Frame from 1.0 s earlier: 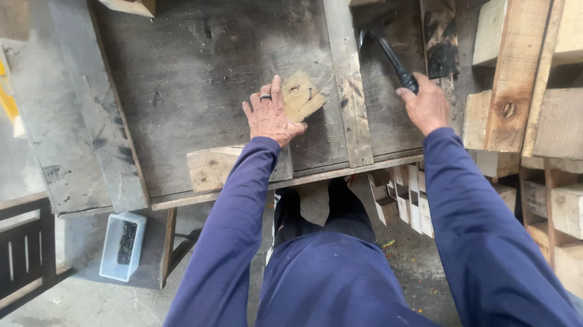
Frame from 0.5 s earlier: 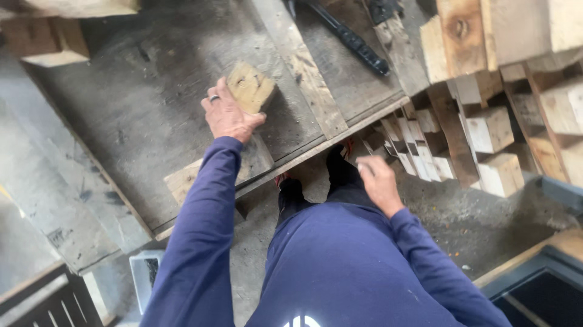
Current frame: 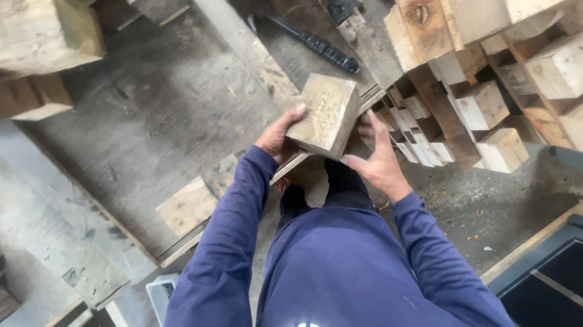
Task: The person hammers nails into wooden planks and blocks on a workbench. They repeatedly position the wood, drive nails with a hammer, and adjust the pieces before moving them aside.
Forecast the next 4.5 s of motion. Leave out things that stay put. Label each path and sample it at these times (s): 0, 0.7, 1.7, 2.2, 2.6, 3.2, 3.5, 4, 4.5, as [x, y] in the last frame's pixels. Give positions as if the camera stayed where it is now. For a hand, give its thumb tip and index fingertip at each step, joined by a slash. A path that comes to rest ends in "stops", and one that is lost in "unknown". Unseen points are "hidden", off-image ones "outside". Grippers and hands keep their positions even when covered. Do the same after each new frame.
black claw hammer: [301, 37] [301, 37] [301, 37] [297, 27] [304, 4] [335, 11] stops
pale wooden block: [324, 115] [345, 90] [348, 86] [339, 102] [343, 92] [349, 90] [346, 95] [353, 91] [353, 91]
left hand: [300, 107]/[311, 112] [318, 90]/[303, 89] [340, 127]/[307, 88] [332, 134]/[301, 95] [338, 130]/[307, 92] [350, 129]/[317, 90] [338, 136]/[317, 94] [356, 195]/[354, 191] [398, 187]/[394, 179]
right hand: [346, 162]/[373, 113] [367, 102]/[373, 90] [375, 89]/[377, 80] [340, 70]/[342, 44] [348, 22]/outside [350, 67]/[346, 72] [355, 78]/[351, 62] [393, 177]/[390, 170] [574, 113]/outside

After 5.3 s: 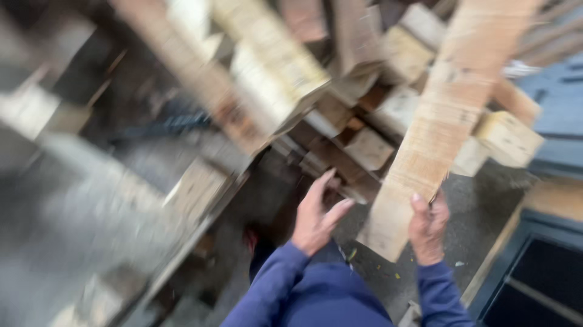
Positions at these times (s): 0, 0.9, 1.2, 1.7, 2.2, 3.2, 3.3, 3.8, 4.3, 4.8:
long light wooden plank: [445, 114] [140, 284] [131, 276] [128, 256] [135, 247] stops
left hand: [350, 203]/[334, 173] [162, 312]/[123, 281] [150, 299]/[115, 268] [183, 250]/[123, 225] [223, 191]/[189, 161] [221, 192]/[188, 164] [221, 193]/[189, 164] [225, 194]/[191, 162] [224, 191]/[193, 159] [228, 184]/[194, 154]
right hand: [417, 196]/[418, 180] [236, 183]/[244, 167] [242, 185]/[244, 171] [231, 177]/[232, 146] [234, 187]/[204, 143] [234, 188]/[202, 149] [235, 189]/[203, 150] [234, 189]/[204, 148] [234, 183]/[203, 146] [237, 176]/[207, 140]

